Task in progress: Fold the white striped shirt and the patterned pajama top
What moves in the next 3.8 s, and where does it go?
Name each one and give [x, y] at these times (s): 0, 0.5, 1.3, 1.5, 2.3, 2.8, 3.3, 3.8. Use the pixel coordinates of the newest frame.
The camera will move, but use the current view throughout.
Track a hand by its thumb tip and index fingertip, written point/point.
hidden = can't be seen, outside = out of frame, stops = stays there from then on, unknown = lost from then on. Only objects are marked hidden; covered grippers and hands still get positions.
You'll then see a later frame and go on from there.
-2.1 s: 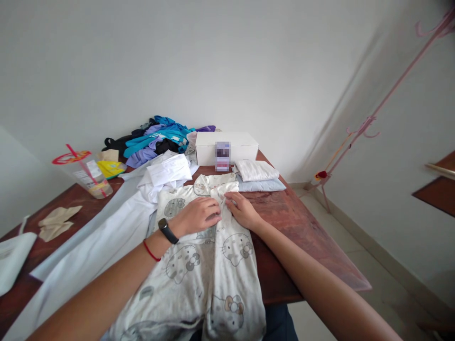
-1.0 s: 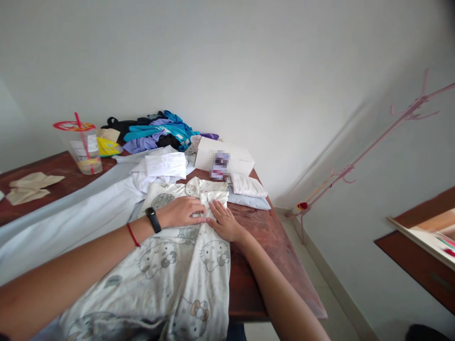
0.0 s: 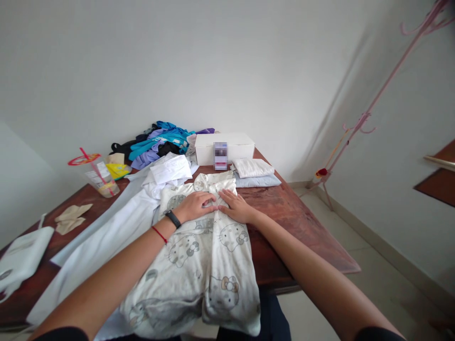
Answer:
left hand: [218, 208]/[215, 203] [213, 199]/[212, 196] [211, 198]/[208, 197] [209, 197]/[207, 197] [207, 196]/[206, 198] [185, 192]/[182, 185] [174, 195]/[171, 195] [177, 195]/[177, 178]
right hand: [218, 207]/[218, 193] [230, 193]/[224, 193] [226, 197]/[222, 197] [227, 197]/[223, 198] [226, 199]/[223, 202] [224, 202]/[222, 205] stops

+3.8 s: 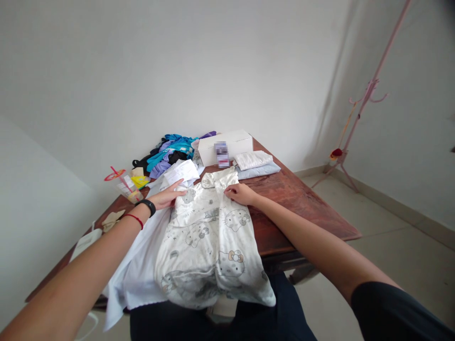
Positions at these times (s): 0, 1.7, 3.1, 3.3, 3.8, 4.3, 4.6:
white cartoon-patterned pajama top: [209, 233] [226, 238] [238, 227] [242, 236] [242, 232] [242, 231] [243, 235]
left hand: [186, 192]/[185, 179] [199, 267]/[200, 270] [267, 247]/[270, 242] [236, 201]/[238, 195] [232, 190]/[225, 179] [211, 181]/[203, 177] [218, 185]/[217, 187]
right hand: [227, 194]/[225, 195] [228, 188]/[229, 189] [230, 189]/[235, 176] [233, 187]/[234, 176] [232, 196]/[234, 181] stops

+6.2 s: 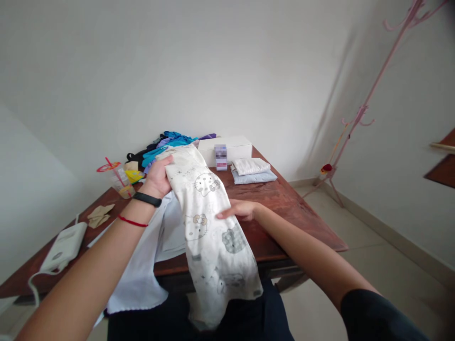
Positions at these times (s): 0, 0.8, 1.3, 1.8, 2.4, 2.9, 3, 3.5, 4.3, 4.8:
white cartoon-patterned pajama top: [206, 218] [198, 193] [202, 210] [200, 216] [203, 215] [203, 217] [203, 215] [203, 214] [200, 209] [199, 210]
right hand: [218, 219]/[209, 213] [245, 193]/[243, 189] [265, 188]/[267, 190] [272, 198]/[276, 198] [279, 193]/[279, 195] [279, 189]/[280, 185] [279, 186]/[279, 183] [278, 190]/[275, 188] [273, 192]/[276, 191] [274, 191]/[277, 188]

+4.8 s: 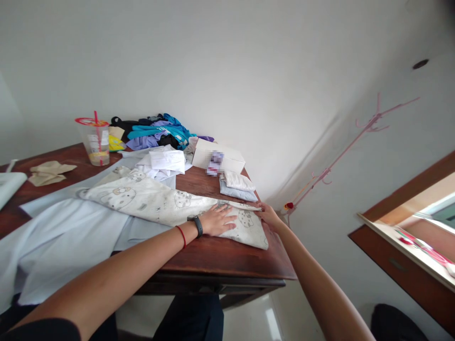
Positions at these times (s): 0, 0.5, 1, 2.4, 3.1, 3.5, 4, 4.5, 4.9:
white cartoon-patterned pajama top: [178, 206] [178, 205] [178, 205] [161, 207] [163, 207] [164, 203] [165, 206] [174, 210] [196, 230]
left hand: [234, 227]/[237, 218] [226, 208]/[225, 210] [227, 211]/[228, 215] unknown
right hand: [254, 211]/[256, 209] [256, 211]/[258, 211] [259, 214]/[259, 215] [197, 197]/[191, 198] [187, 192]/[189, 199] unknown

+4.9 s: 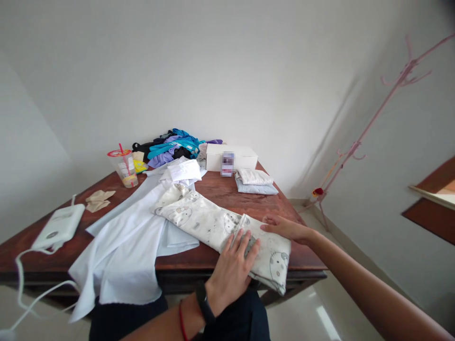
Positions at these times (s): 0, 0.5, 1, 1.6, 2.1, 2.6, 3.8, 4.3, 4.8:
white cartoon-patterned pajama top: [222, 230] [231, 229] [220, 226] [209, 226] [218, 238] [214, 226] [214, 232] stops
left hand: [252, 270]/[260, 240] [255, 252]/[260, 233] unknown
right hand: [261, 226]/[262, 229] [286, 216]/[273, 217] [249, 209]/[246, 210] [218, 205]/[224, 210] [228, 213]/[234, 219] [221, 202]/[226, 207] [239, 222]/[233, 219] [233, 221]/[229, 207] [212, 215]/[210, 209]

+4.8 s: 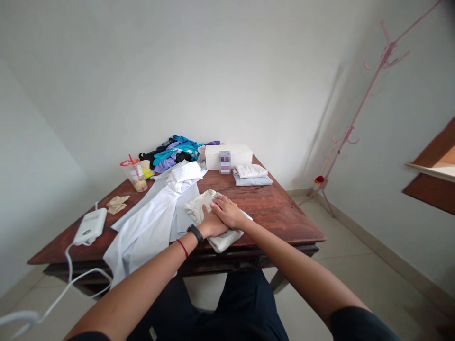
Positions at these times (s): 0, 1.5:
white cartoon-patterned pajama top: [215, 220] [224, 222]
right hand: [212, 205]/[211, 201] [229, 208]/[227, 212]

